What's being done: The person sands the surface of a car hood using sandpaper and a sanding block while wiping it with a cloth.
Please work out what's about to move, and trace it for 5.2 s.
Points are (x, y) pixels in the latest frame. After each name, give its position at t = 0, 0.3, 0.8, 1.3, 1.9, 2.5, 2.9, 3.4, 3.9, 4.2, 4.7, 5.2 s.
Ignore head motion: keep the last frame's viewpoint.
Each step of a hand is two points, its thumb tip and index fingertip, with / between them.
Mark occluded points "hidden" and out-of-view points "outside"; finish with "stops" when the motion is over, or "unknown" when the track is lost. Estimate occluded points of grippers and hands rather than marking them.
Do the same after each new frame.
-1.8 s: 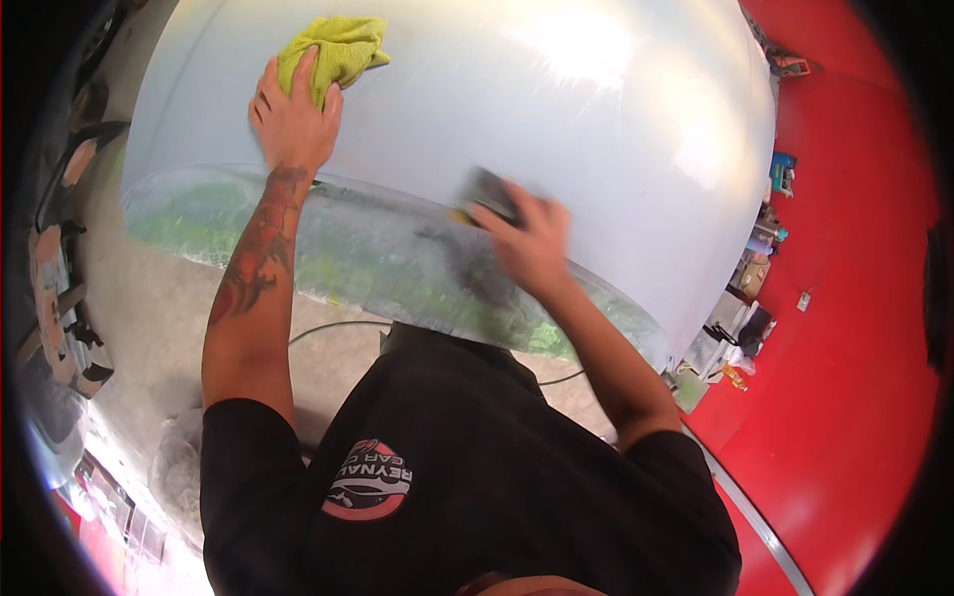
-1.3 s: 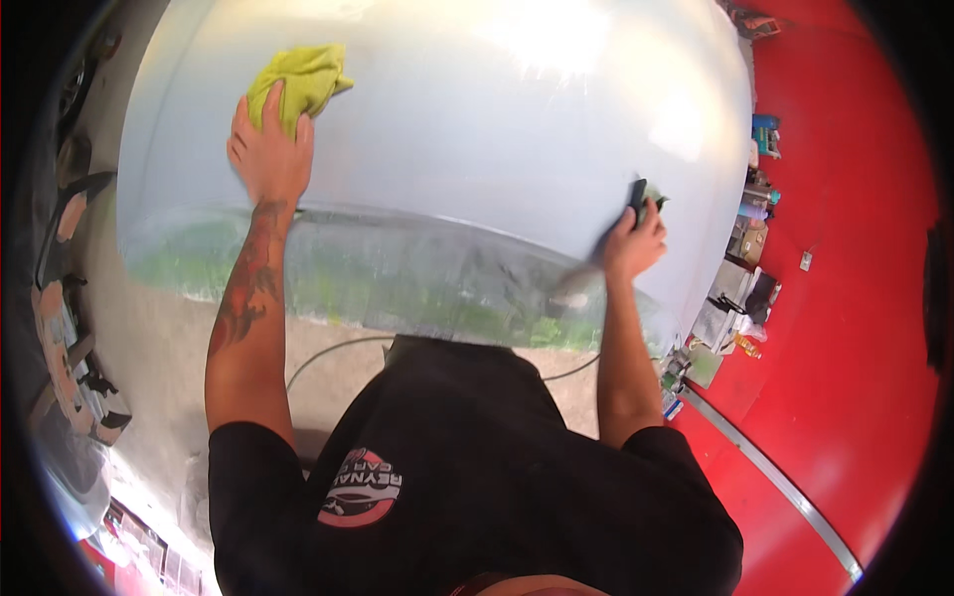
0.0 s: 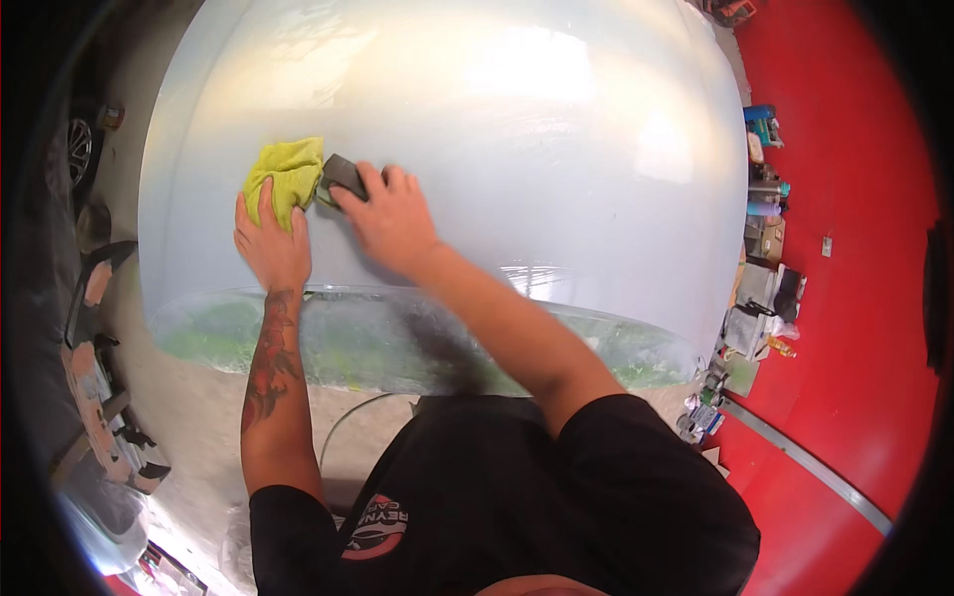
yellow cloth: (285, 176) (284, 178) (282, 179) (280, 180) (278, 182) (276, 183) (276, 188) stops
sanding block wrapped in sandpaper: (343, 180) (571, 41) (610, 60) (581, 111) (617, 98) (631, 64) (564, 105) (368, 19) (419, 17) (450, 17) (497, 22) (595, 45)
right hand: (381, 191)/(365, 170) (558, 58)/(569, 48) (598, 80)/(604, 64) (591, 152)/(588, 125) (619, 135)/(619, 109) (628, 90)/(631, 70) (590, 134)/(581, 111) (395, 27)/(387, 20) outside outside (526, 41)/(524, 24) (599, 68)/(602, 54)

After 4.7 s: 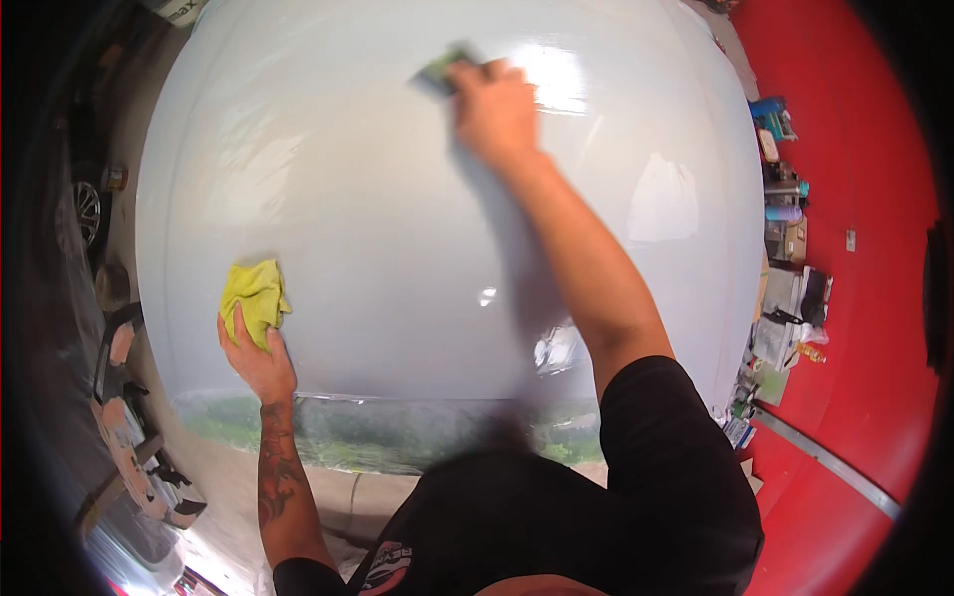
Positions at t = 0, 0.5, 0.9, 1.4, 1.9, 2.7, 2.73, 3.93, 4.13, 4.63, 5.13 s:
yellow cloth: (253, 298) (254, 298) (255, 297) (256, 292) (258, 292) (259, 291) (258, 292) (257, 288) (255, 287) (251, 279) (251, 275)
sanding block wrapped in sandpaper: (450, 73) (569, 80) (664, 110) (582, 110) (458, 149) (427, 91) (385, 129) (411, 245) (564, 179) (597, 314) (599, 302)
right hand: (487, 90)/(481, 70) (577, 108)/(579, 88) (642, 121)/(652, 101) (579, 143)/(580, 115) (482, 183)/(468, 156) (451, 112)/(450, 89) (415, 156)/(405, 130) (457, 251)/(445, 219) (564, 215)/(568, 185) (592, 344)/(607, 323) (598, 330)/(613, 306)

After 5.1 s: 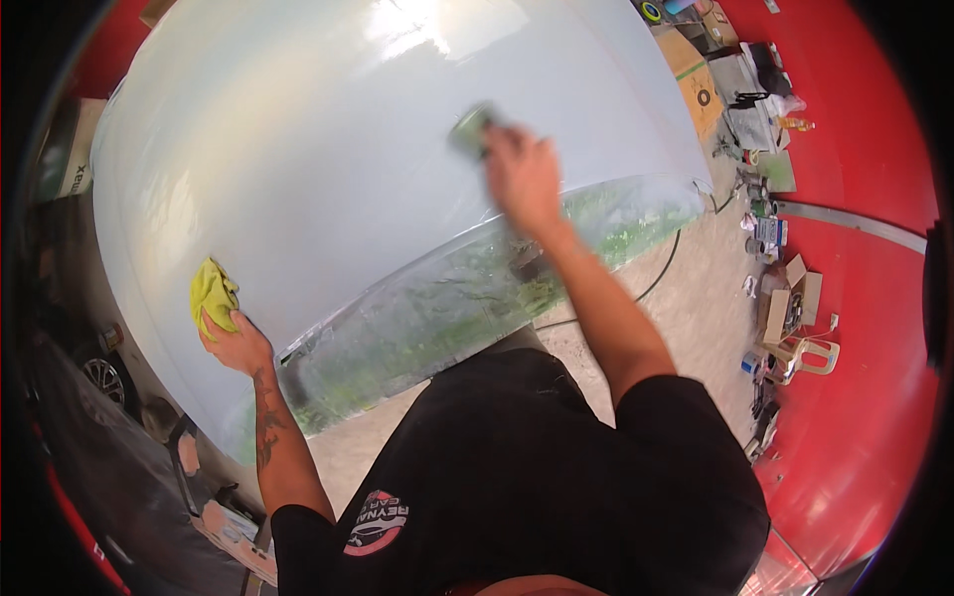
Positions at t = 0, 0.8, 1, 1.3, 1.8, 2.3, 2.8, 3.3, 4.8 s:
yellow cloth: (213, 294) (212, 299) (212, 299) (213, 298) (212, 300) (211, 300) (212, 305) (212, 309) (226, 324)
sanding block wrapped in sandpaper: (479, 131) (555, 96) (504, 161) (635, 126) (620, 131) (567, 74) (589, 57) outside (235, 187)
left hand: (232, 309)/(200, 308) (230, 312)/(200, 311) (229, 312)/(199, 311) (230, 311)/(200, 312) (229, 312)/(199, 314) (228, 316)/(197, 317) (229, 318)/(199, 318) (229, 322)/(200, 322) (254, 327)/(224, 330)
right hand: (498, 156)/(494, 126) (551, 131)/(560, 104) (525, 190)/(526, 160) (618, 146)/(635, 128) (612, 158)/(624, 138) (566, 109)/(570, 86) (595, 82)/(607, 63) (543, 14)/outside (264, 168)/(241, 170)

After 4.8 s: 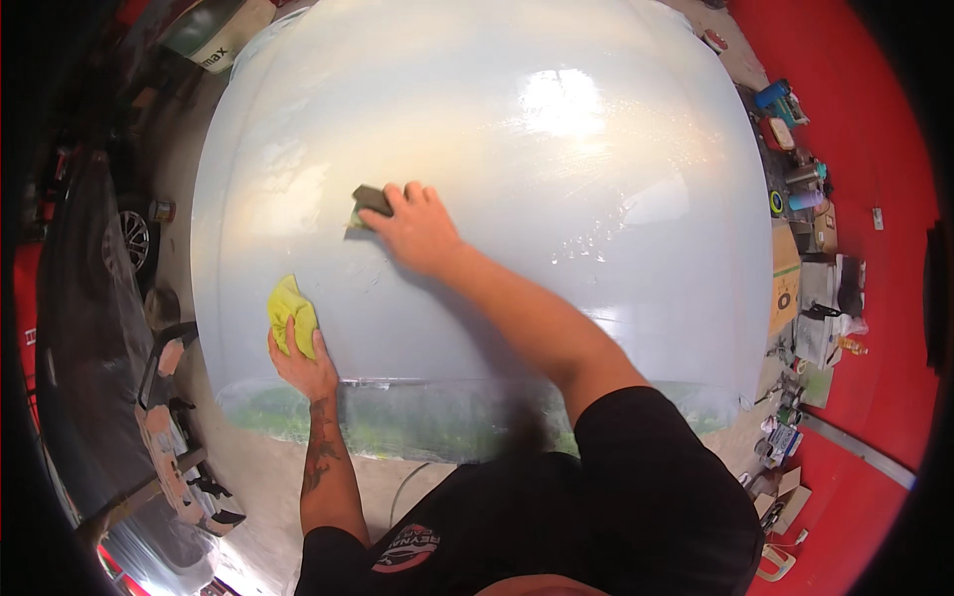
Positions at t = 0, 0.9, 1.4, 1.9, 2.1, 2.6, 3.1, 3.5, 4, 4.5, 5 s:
yellow cloth: (292, 313) (293, 322) (292, 322) (295, 321) (294, 320) (295, 320) (296, 318) (299, 309) (294, 290) (330, 279) (365, 298)
sanding block wrapped in sandpaper: (370, 209) (494, 18) (337, 83) (433, 32) (358, 65) (385, 55) (558, 48) (422, 217) (382, 323) (560, 308) (709, 335)
left hand: (316, 331)/(288, 316) (313, 334)/(287, 325) (312, 333)/(285, 323) (316, 334)/(288, 324) (313, 334)/(286, 322) (315, 334)/(289, 323) (318, 330)/(290, 320) (318, 323)/(290, 312) (314, 314)/(288, 284) (355, 311)/(335, 273) (381, 339)/(368, 294)
right hand: (405, 210)/(384, 197) (501, 32)/(494, 15) (360, 87)/(349, 80) (437, 46)/(439, 35) (379, 70)/(380, 59) (404, 69)/(394, 55) (549, 64)/(549, 44) (447, 247)/(426, 220) (406, 343)/(391, 319) (556, 341)/(570, 315) (689, 343)/(705, 330)

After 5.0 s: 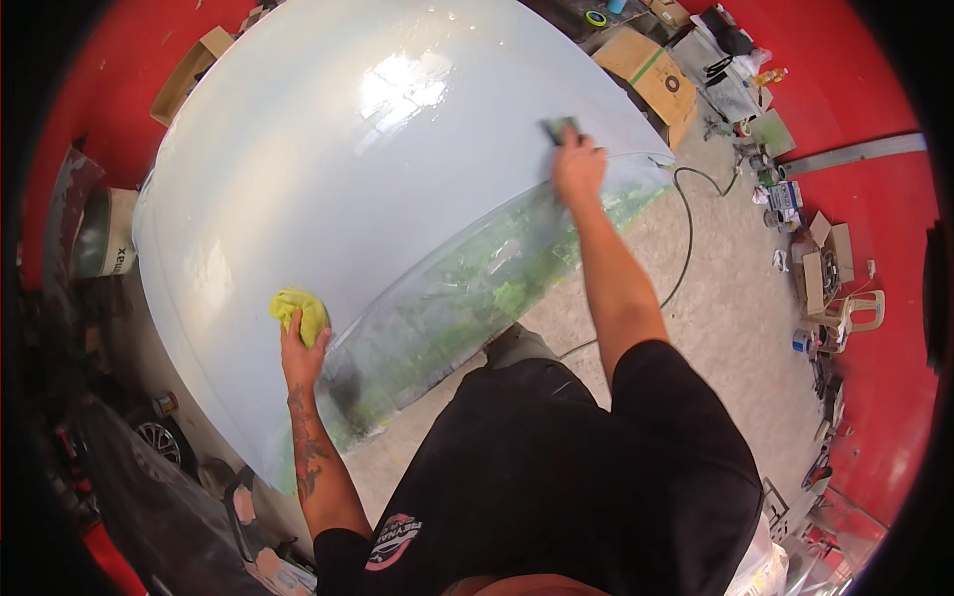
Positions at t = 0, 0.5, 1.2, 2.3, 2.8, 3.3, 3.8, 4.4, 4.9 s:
yellow cloth: (300, 313) (297, 322) (269, 274) stops
sanding block wrapped in sandpaper: (562, 133) (554, 117) (452, 125) (332, 224) (328, 174) (423, 129) (370, 255) (376, 250) (365, 261)
left hand: (326, 331)/(297, 307) (322, 336)/(293, 320) (424, 290)/(390, 257) (342, 331)/(308, 321) (359, 341)/(324, 334) (365, 338)/(331, 329) (372, 280)/(347, 263) (402, 309)/(378, 271) (383, 302)/(355, 260)
right hand: (551, 152)/(557, 132) (542, 138)/(548, 119) (459, 152)/(455, 130) (361, 232)/(336, 226) (351, 188)/(329, 178) (432, 155)/(416, 133) (379, 244)/(364, 253) (392, 216)/(371, 243) (383, 209)/(364, 259)

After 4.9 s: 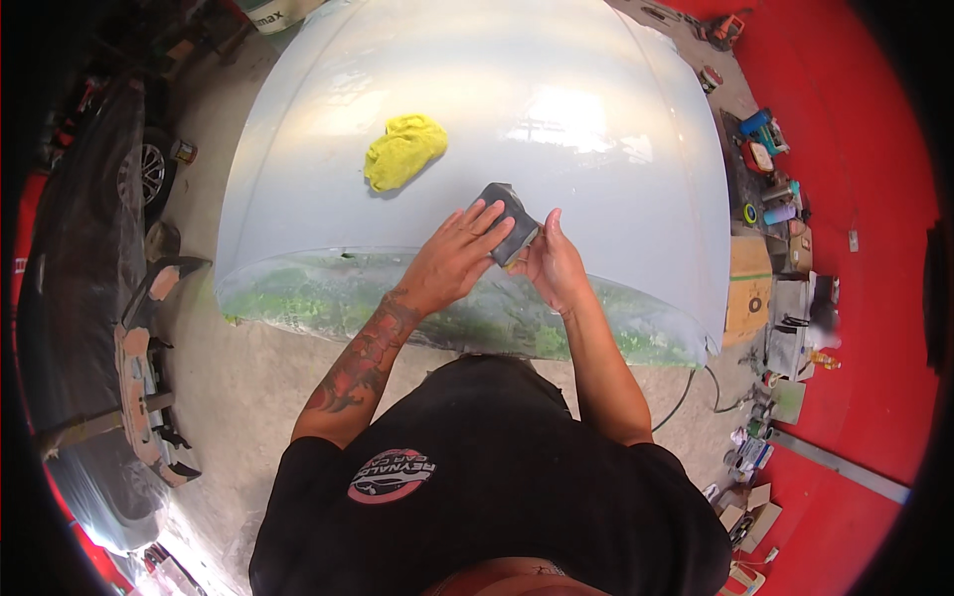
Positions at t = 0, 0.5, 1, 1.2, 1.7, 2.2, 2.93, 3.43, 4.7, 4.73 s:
yellow cloth: (404, 150) (404, 150) (404, 150) (404, 150) (402, 146) (343, 146) (322, 172) (250, 202) (256, 221) (257, 220)
sanding block wrapped in sandpaper: (508, 223) (492, 207) (480, 202) (482, 207) (551, 247) (572, 250) (389, 170) (308, 143) (329, 225) (325, 228)
left hand: (491, 260)/(510, 217) (481, 231)/(484, 197) (476, 231)/(476, 197) (478, 228)/(468, 190) (471, 174)/(429, 141) (358, 155)/(345, 143) (313, 187)/(306, 170) (247, 212)/(237, 193) (259, 234)/(258, 212) (259, 234)/(258, 212)
right hand: (554, 207)/(501, 220) (490, 241)/(501, 208) (479, 253)/(486, 217) (478, 260)/(485, 225) (553, 255)/(563, 230) (567, 255)/(577, 234) (328, 219)/(333, 210) (308, 165)/(307, 150) (334, 244)/(314, 237) (335, 242)/(315, 236)

